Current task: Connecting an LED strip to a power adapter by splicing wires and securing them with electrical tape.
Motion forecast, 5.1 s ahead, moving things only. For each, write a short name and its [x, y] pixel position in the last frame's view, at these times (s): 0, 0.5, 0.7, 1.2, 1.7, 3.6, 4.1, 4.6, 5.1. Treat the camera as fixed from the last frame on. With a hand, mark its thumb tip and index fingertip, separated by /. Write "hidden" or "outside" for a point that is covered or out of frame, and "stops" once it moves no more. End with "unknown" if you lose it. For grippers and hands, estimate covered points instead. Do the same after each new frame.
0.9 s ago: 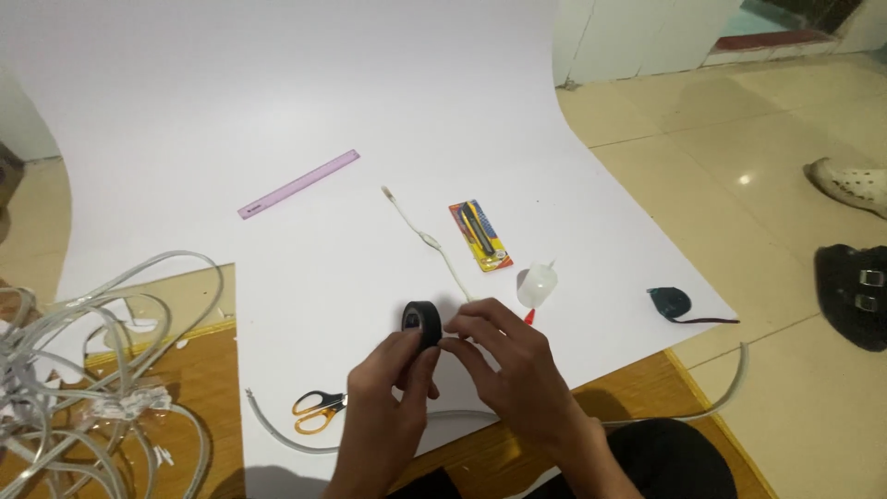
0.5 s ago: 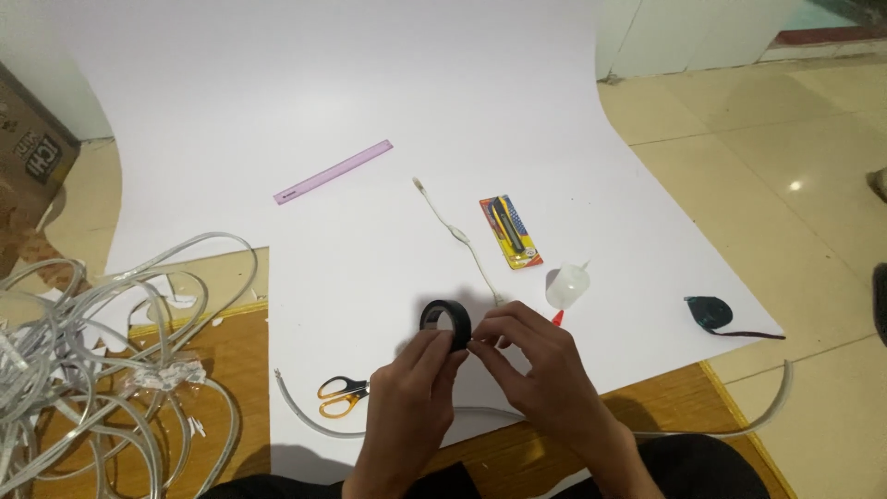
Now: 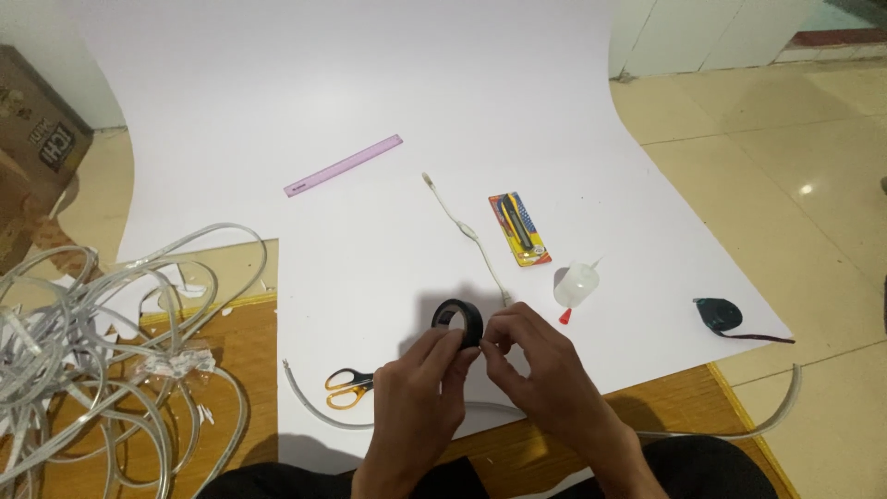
black electrical tape roll: [457, 324] [461, 321] [462, 326] [466, 333] [490, 344] [518, 423] [508, 420] [366, 358] [419, 343]
left hand: [467, 356]/[466, 340] [475, 352]/[476, 336] [471, 354]/[476, 347] [477, 363]/[482, 334] [509, 374]/[500, 366] [530, 454]/[524, 453] [521, 460]/[512, 457] [394, 392]/[377, 363] [453, 382]/[434, 365]
right hand: [486, 357]/[488, 350] [484, 348]/[487, 327] [484, 354]/[487, 347] [486, 351]/[485, 342] [525, 344]/[535, 333] [713, 405]/[713, 415] unknown

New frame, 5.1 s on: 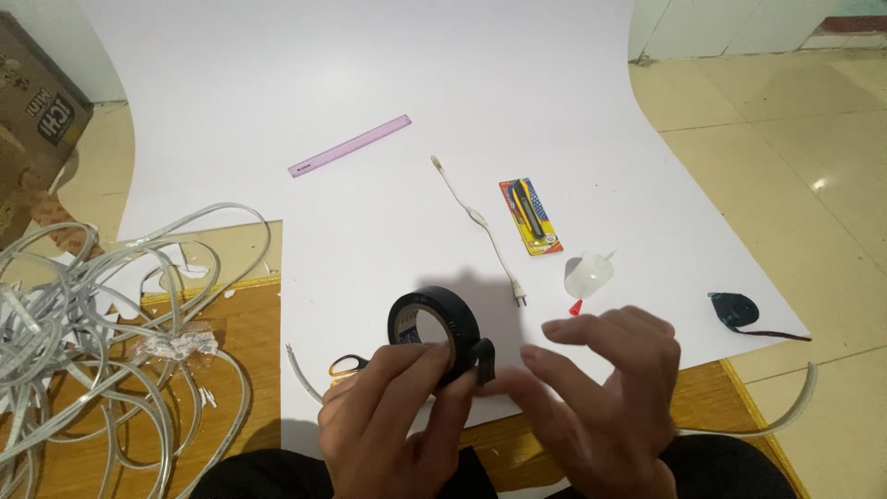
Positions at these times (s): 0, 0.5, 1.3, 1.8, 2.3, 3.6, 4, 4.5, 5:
black electrical tape roll: [434, 333] [463, 334] [530, 351] [521, 342] [512, 334] [525, 336] [519, 340] [521, 338] [492, 358]
orange and black scissors: [352, 366] [352, 366] [352, 366] [352, 366] [352, 366] [379, 371] [381, 367] [379, 333] [409, 348]
left hand: [468, 374]/[449, 356] [502, 378]/[479, 358] [553, 385]/[545, 368] [547, 371]/[535, 365] [542, 362]/[525, 360] [366, 370]/[376, 328] [365, 369]/[367, 360] [386, 362]/[382, 334] [412, 383]/[416, 355]
right hand: [481, 374]/[533, 362] [523, 353]/[528, 357] [581, 367]/[585, 354] [582, 365]/[581, 350] [580, 368]/[577, 357] [552, 318]/[538, 323] [546, 318]/[536, 321] [539, 319]/[534, 309] [516, 316]/[512, 321]

